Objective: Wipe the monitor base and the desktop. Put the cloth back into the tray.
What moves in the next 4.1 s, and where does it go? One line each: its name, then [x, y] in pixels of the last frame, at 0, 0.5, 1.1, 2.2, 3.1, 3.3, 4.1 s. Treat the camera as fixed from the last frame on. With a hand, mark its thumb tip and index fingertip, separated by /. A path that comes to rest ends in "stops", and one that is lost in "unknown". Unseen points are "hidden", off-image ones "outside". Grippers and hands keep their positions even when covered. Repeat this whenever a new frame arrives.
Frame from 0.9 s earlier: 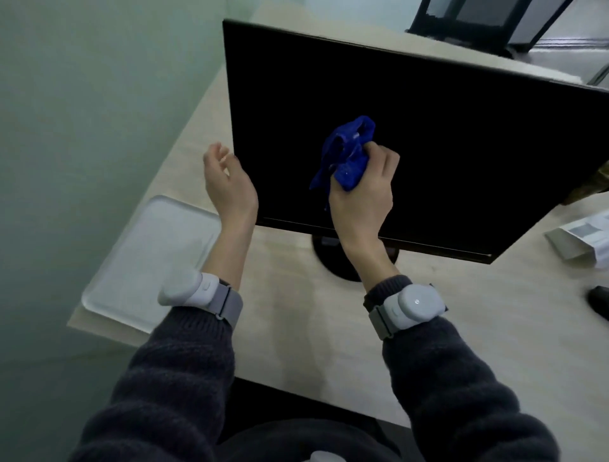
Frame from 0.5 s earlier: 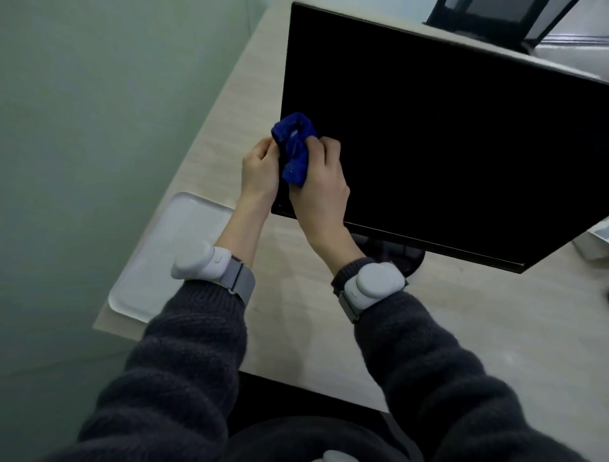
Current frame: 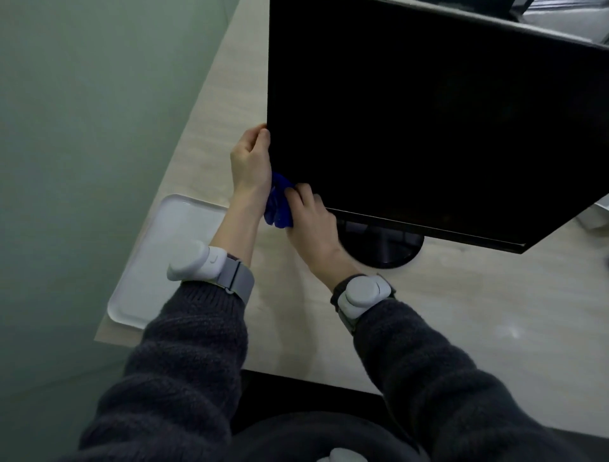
blue cleaning cloth: [280, 200] [370, 219] [493, 245] [337, 272] [287, 287] [287, 301] [203, 261]
left hand: [263, 134]/[276, 129] [289, 164]/[291, 167] [451, 226]/[465, 232] [313, 267]/[322, 261] [270, 299]/[270, 286] [283, 286]/[279, 256] [183, 243]/[186, 247]
right hand: [291, 219]/[290, 197] [380, 242]/[389, 216] [495, 263]/[513, 247] [362, 253]/[346, 237] [317, 302]/[314, 273] [330, 294]/[337, 272] [218, 246]/[230, 229]

